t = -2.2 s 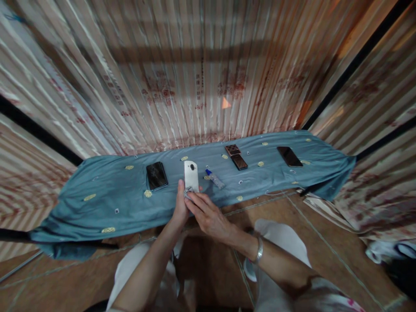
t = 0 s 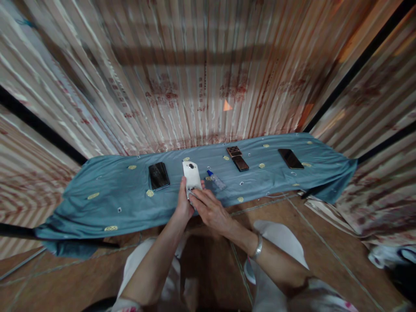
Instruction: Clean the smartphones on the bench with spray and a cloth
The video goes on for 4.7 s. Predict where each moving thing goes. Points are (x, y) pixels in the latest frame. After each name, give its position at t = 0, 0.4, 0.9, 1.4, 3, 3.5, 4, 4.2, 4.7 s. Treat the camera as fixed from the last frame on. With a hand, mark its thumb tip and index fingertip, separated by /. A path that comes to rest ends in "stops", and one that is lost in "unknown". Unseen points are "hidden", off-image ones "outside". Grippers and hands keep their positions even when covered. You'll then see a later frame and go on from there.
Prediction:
white smartphone: (192, 179) (198, 182) (206, 191) (204, 189) (200, 195) (189, 190) (188, 186) (189, 187) (195, 188)
small grey cloth: (191, 192) (193, 180) (211, 168) (214, 178) (211, 194) (209, 203) (199, 207) (200, 210) (203, 202)
left hand: (185, 176)/(200, 181) (189, 179)/(200, 178) (203, 186)/(211, 189) (198, 183)/(209, 185) (190, 176)/(202, 176) (180, 172)/(187, 173) (186, 173)/(179, 175) (188, 174)/(179, 174) (198, 178)/(189, 177)
right hand: (198, 205)/(187, 195) (200, 193)/(191, 181) (214, 176)/(208, 166) (211, 174)/(208, 170) (205, 187)/(204, 186) (202, 194)/(201, 195) (199, 199)/(199, 204) (200, 200)/(197, 207) (203, 198)/(199, 195)

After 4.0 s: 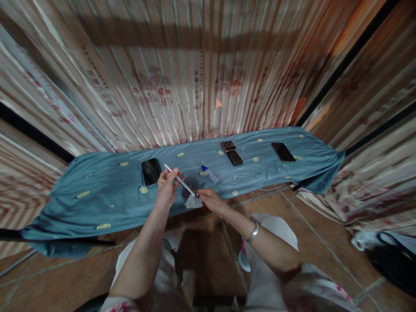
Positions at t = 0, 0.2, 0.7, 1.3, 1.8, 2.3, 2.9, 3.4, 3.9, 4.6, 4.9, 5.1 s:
white smartphone: (181, 182) (182, 183) (188, 184) (192, 183) (201, 189) (206, 193) (191, 184) (194, 186) (195, 199) (200, 198) (208, 196) (206, 197)
small grey cloth: (193, 202) (194, 205) (197, 198) (202, 188) (208, 180) (210, 173) (186, 192) (197, 178) (204, 183) (213, 213) (218, 202) (215, 202)
left hand: (179, 169)/(172, 171) (181, 170)/(172, 170) (191, 173)/(183, 172) (184, 174)/(192, 176) (193, 178)/(198, 180) (200, 181)/(204, 184) (178, 172)/(190, 176) (183, 172)/(195, 173) (187, 190)/(190, 189) (194, 189)/(197, 190) (207, 192)/(201, 185) (213, 195)/(208, 189)
right hand: (193, 194)/(193, 200) (194, 195)/(191, 202) (196, 193)/(193, 190) (199, 184)/(198, 188) (208, 176)/(205, 176) (214, 175)/(207, 166) (195, 209)/(180, 199) (205, 188)/(192, 180) (201, 180)/(196, 176) (208, 205)/(206, 202) (215, 200)/(209, 196) (213, 203)/(208, 193)

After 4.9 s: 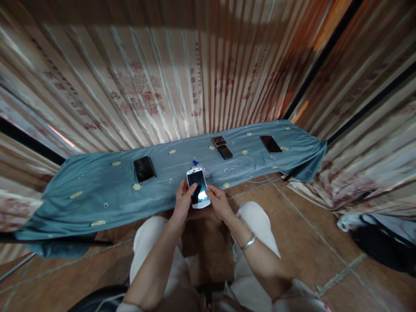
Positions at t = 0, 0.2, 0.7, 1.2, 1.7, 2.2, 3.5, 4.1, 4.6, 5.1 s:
white smartphone: (198, 188) (197, 189) (200, 198) (201, 200) (199, 201) (200, 201) hidden (185, 189) (203, 200) (192, 190)
small grey cloth: (208, 192) (205, 193) (201, 180) (203, 176) (204, 182) (199, 184) (192, 195) (192, 196) (205, 182) (196, 187)
left hand: (196, 184)/(192, 179) (202, 186)/(198, 182) (202, 190)/(204, 193) (203, 195)/(205, 192) (202, 195)/(205, 191) (204, 194)/(203, 189) unknown
right hand: (204, 191)/(199, 188) (203, 194)/(198, 186) (203, 190)/(198, 179) (206, 186)/(201, 176) (206, 188)/(201, 176) (205, 193)/(199, 182) (198, 205)/(190, 195) (199, 210)/(191, 196) (207, 189)/(202, 179) (195, 205)/(193, 188)

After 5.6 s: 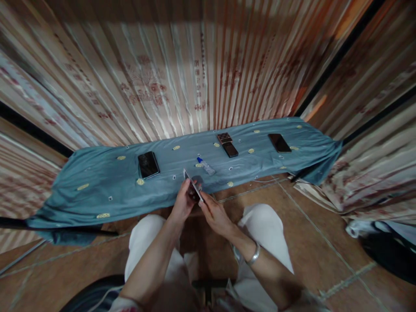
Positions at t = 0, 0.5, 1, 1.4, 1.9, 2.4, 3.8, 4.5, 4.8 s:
white smartphone: (194, 187) (194, 186) (194, 184) (201, 189) (207, 194) (201, 187) (200, 179) (204, 188) (200, 183)
small grey cloth: (197, 185) (205, 205) (205, 208) (217, 184) (212, 177) (199, 184) (218, 185) (204, 167) (207, 166)
right hand: (201, 203)/(197, 190) (207, 194)/(204, 192) (205, 201)/(202, 200) (221, 185)/(216, 179) (209, 192)/(208, 177) (199, 207)/(195, 190) (222, 191)/(215, 186) (211, 175)/(201, 164) (213, 175)/(204, 166)

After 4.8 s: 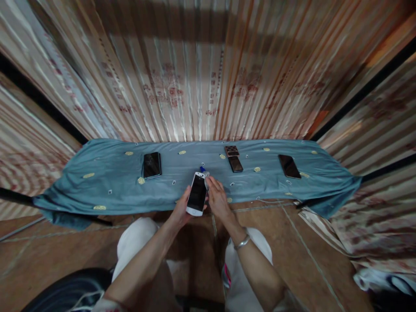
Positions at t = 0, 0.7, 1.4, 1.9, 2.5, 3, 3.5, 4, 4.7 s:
white smartphone: (198, 194) (198, 204) (177, 208) (170, 206) (163, 203) (155, 199) (160, 194) (166, 189) (165, 199)
small grey cloth: (207, 179) (203, 179) (180, 180) (183, 188) (175, 195) (161, 217) (168, 217) (189, 200) (190, 203)
left hand: (190, 187)/(202, 187) (194, 189)/(207, 191) (174, 195)/(184, 195) (164, 198)/(176, 198) (156, 194)/(163, 194) (148, 190)/(152, 193) unknown
right hand: (212, 189)/(205, 177) (207, 192)/(200, 177) (183, 197)/(173, 184) (182, 188)/(177, 181) (171, 190)/(172, 191) (158, 210)/(160, 212) (166, 209)/(169, 210) (183, 194)/(185, 195) (183, 200)/(184, 199)

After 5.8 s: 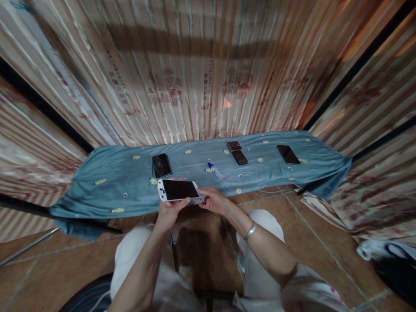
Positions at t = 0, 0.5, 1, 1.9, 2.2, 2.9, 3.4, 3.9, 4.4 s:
white smartphone: (179, 190) (181, 191) (190, 189) (194, 196) (192, 195) (190, 196) (182, 194) (185, 195) (192, 200)
small grey cloth: hidden (198, 198) (207, 191) (209, 191) (206, 194) (203, 198) (192, 215) (204, 181) (193, 182)
left hand: (190, 198)/(176, 181) (193, 197)/(178, 180) (197, 200)/(182, 178) (185, 193)/(201, 195) (183, 191)/(199, 191) (182, 192)/(191, 190) (175, 189)/(192, 186) (175, 189)/(189, 188) (187, 194)/(194, 192)

